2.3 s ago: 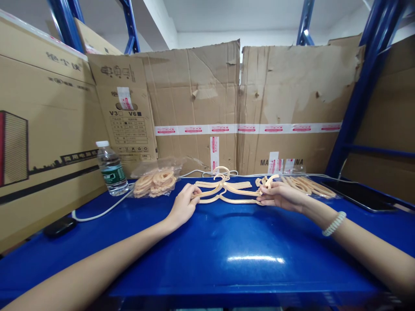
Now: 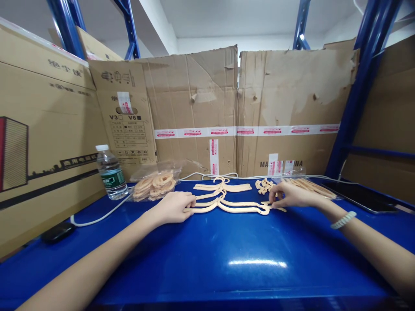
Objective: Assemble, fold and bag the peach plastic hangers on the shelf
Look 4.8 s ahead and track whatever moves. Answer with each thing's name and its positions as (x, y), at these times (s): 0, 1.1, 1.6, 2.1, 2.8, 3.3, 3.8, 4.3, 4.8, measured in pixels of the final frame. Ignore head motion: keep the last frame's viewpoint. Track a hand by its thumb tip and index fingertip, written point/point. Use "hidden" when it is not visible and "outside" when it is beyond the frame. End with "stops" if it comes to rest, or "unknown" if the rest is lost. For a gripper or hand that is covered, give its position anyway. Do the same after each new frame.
left hand: (189, 209)/(191, 210) (205, 211)/(208, 208) (207, 209)/(208, 205) (206, 206)/(208, 199) (205, 201)/(207, 196) (203, 204)/(205, 201) (205, 210)/(210, 206) (202, 201)/(204, 200) (197, 195)/(200, 194)
right hand: (272, 207)/(272, 206) (254, 210)/(255, 209) (253, 214)/(250, 207) (254, 214)/(248, 210) (251, 210)/(245, 205) (259, 193)/(255, 193) (255, 198)/(253, 200) (256, 196)/(251, 196) (256, 196)/(251, 197)

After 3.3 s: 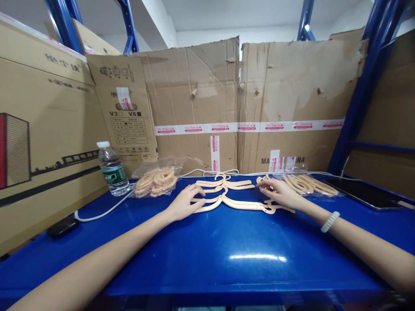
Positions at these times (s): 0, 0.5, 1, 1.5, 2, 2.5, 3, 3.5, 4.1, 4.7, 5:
peach hanger end piece: hidden hidden hidden hidden hidden (270, 178) (263, 182) (263, 182) (271, 173) (266, 177) (260, 176)
left hand: (204, 200)/(206, 197) (206, 206)/(211, 202) (203, 197)/(205, 196) (198, 191)/(201, 190) (205, 190)/(208, 189) (205, 181)/(207, 181) (201, 191)/(200, 192) (202, 195)/(207, 191) (200, 196)/(206, 194) (199, 195)/(203, 195) (198, 196)/(202, 196)
right hand: (260, 189)/(256, 189) (256, 194)/(254, 196) (257, 192)/(252, 192) (258, 192)/(252, 193) (263, 184)/(258, 187) (272, 176)/(268, 178) (265, 185)/(259, 184) (262, 189)/(259, 194) (270, 169)/(266, 168) (268, 172)/(265, 175) (265, 179)/(264, 175)

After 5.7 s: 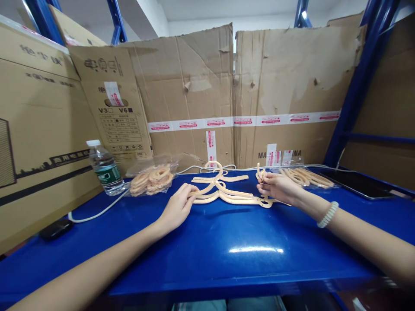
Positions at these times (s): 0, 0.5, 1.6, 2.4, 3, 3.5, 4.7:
peach plastic hanger: (216, 184) (216, 185) (217, 188) (216, 179) (214, 192) (218, 206) (222, 201)
peach hanger end piece: (260, 176) (260, 174) (259, 181) (263, 172) (267, 193) (270, 198) (270, 198)
left hand: (195, 194)/(199, 195) (196, 195)/(200, 195) (196, 196)/(199, 195) (198, 194)/(201, 194) (194, 199)/(193, 201) (196, 210)/(197, 205) (196, 201)/(201, 206)
right hand: (260, 182)/(262, 177) (253, 186)/(257, 184) (251, 194)/(258, 192) (253, 181)/(253, 177) (268, 192)/(267, 192) (265, 205)/(262, 199) (253, 202)/(250, 196)

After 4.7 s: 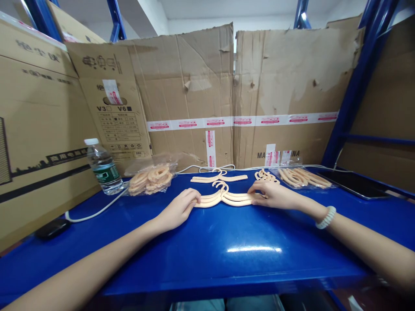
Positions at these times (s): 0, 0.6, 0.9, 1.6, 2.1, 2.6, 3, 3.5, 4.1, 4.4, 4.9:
peach plastic hanger: (219, 178) (219, 178) (219, 178) (219, 178) (219, 178) (219, 176) (216, 174) (218, 190) (217, 194) stops
peach hanger end piece: hidden hidden hidden hidden (261, 176) (257, 169) (259, 169) (253, 173) (264, 181) stops
left hand: (196, 200)/(200, 205) (192, 201)/(201, 204) (193, 201)/(201, 205) (192, 193)/(198, 197) (200, 184)/(205, 181) (206, 179)/(208, 179) (202, 182)/(203, 181) (203, 200)/(207, 197) (202, 202)/(206, 200) stops
right hand: (252, 201)/(249, 196) (251, 200)/(248, 195) (251, 200)/(248, 195) (252, 191)/(248, 188) (265, 178)/(256, 181) (254, 170)/(252, 170) (261, 164)/(261, 164) (253, 186)/(256, 180) (254, 198)/(256, 194) (256, 198)/(258, 196) (255, 197)/(256, 198)

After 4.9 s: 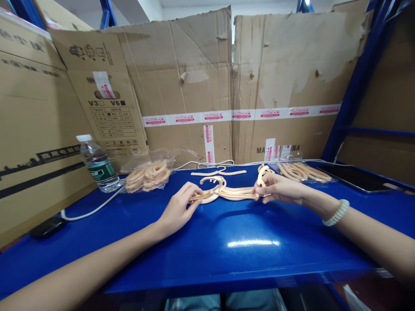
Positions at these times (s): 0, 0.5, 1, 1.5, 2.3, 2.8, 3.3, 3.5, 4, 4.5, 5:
peach plastic hanger: (216, 190) (219, 189) (215, 187) (210, 178) (220, 200) (220, 196) (220, 196) (220, 196) (220, 196) (221, 194) (223, 193)
peach hanger end piece: (261, 177) (262, 175) (266, 172) (265, 178) (270, 197) (267, 191) (267, 191) (270, 189) stops
left hand: (199, 198)/(204, 197) (201, 200)/(206, 197) (204, 199)/(208, 196) (198, 195)/(202, 191) (199, 203)/(200, 208) (198, 205)/(203, 203) (198, 204)/(203, 204) (198, 204)/(203, 205) (197, 204)/(202, 201) (202, 207)/(205, 199) (203, 209)/(206, 199)
right hand: (254, 192)/(255, 193) (251, 191)/(258, 189) (251, 186)/(258, 184) (269, 176)/(266, 174) (274, 195)/(275, 195) (273, 190)/(272, 190) (271, 187)/(271, 187) (269, 180)/(265, 176) (254, 192)/(250, 185) (251, 195)/(243, 193) (251, 194)/(243, 188)

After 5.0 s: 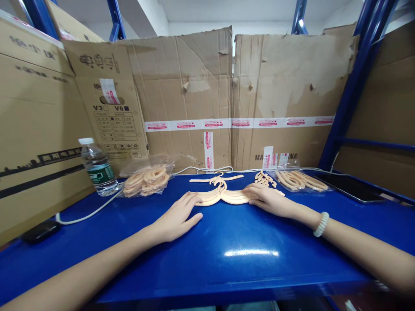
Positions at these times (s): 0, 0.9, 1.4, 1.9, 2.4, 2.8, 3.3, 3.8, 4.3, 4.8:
peach plastic hanger: (217, 179) (217, 179) (217, 179) (217, 179) (217, 179) (217, 175) (221, 180) (221, 191) (217, 190) (216, 192)
peach hanger end piece: hidden (261, 179) (261, 179) (257, 178) (256, 177) (257, 176) (257, 171) (254, 180) (251, 173) (260, 179)
left hand: (201, 216)/(204, 205) (191, 205)/(197, 202) (190, 200)/(195, 199) (196, 186)/(200, 181) (204, 182)/(204, 181) (204, 177)/(205, 178) (200, 192)/(200, 192) (202, 203)/(203, 203) (199, 202)/(198, 203) (198, 202)/(197, 203)
right hand: (249, 201)/(242, 195) (264, 179)/(267, 186) (264, 174)/(267, 181) (257, 181)/(256, 183) (257, 181)/(255, 181) (258, 179)/(257, 180) (255, 173)/(253, 174) (263, 170)/(259, 170) (256, 184)/(256, 176) (254, 192)/(257, 192)

